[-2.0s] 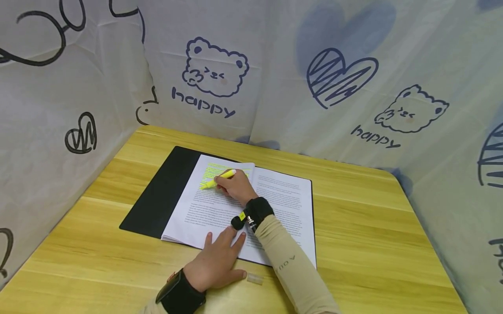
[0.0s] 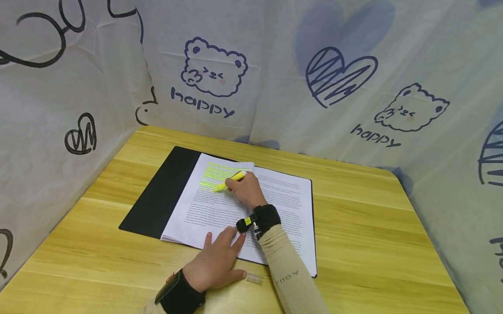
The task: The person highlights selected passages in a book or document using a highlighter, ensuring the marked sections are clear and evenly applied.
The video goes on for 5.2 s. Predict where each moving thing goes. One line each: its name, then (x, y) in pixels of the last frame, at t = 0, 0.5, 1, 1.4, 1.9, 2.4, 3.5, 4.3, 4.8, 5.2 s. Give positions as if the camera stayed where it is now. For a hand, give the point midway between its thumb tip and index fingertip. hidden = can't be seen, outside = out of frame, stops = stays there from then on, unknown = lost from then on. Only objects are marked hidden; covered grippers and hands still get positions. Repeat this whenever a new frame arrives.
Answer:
yellow highlighter: (230, 181) (232, 181) (233, 182) (234, 182) (236, 182) (238, 183) (241, 182) stops
right hand: (228, 183) (230, 183) (231, 183) (233, 183) (234, 183) (236, 183) (240, 183) stops

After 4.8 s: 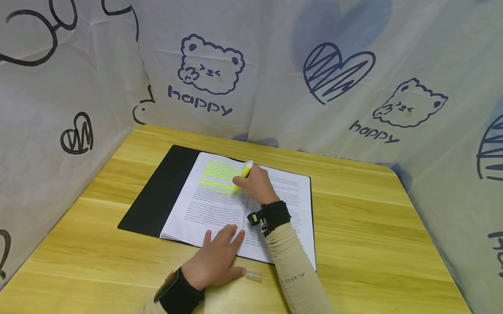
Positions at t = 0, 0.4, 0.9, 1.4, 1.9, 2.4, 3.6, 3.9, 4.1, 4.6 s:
yellow highlighter: (242, 178) (243, 178) (245, 178) (246, 178) (250, 173) (243, 174) (214, 179) stops
right hand: (239, 180) (240, 180) (242, 180) (243, 180) (247, 174) (239, 174) (212, 180) stops

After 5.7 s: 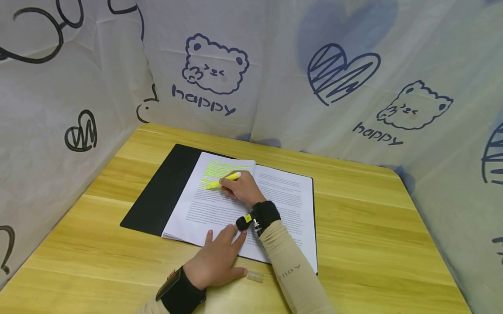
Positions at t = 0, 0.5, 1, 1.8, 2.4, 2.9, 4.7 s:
yellow highlighter: (224, 181) (226, 181) (229, 181) (232, 182) (235, 182) (237, 182) (243, 180)
right hand: (221, 181) (224, 182) (227, 182) (230, 183) (233, 183) (236, 183) (241, 182)

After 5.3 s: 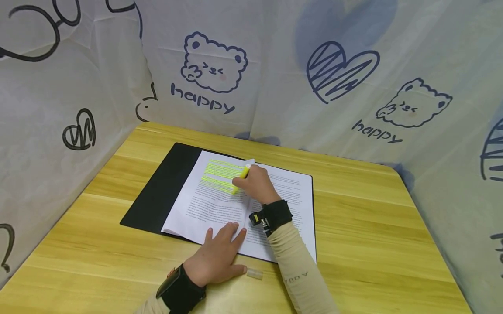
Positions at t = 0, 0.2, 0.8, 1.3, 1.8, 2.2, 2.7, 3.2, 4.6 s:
yellow highlighter: (241, 179) (242, 179) (244, 178) (244, 178) (246, 178) (250, 172) (238, 177) (237, 178) (221, 177)
right hand: (239, 182) (239, 182) (241, 182) (242, 181) (244, 180) (247, 173) (238, 176) (237, 177) (218, 176)

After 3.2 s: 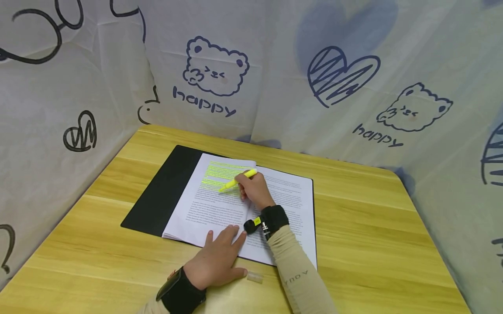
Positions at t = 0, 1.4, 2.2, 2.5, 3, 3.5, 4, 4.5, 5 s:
yellow highlighter: (237, 181) (221, 179) (218, 184) stops
right hand: (237, 180) (219, 179) (215, 182) (215, 183) (215, 185) (216, 185) (217, 186) stops

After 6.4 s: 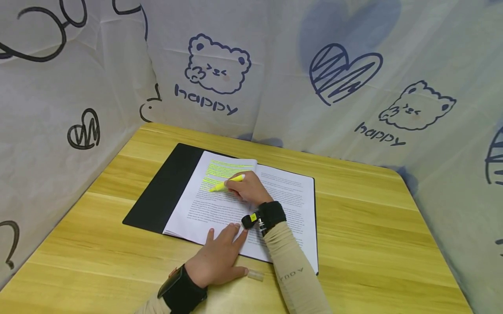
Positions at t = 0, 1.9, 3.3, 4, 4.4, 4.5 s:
yellow highlighter: (228, 183) (234, 183) (240, 184) stops
right hand: (227, 185) (235, 186) (240, 185) stops

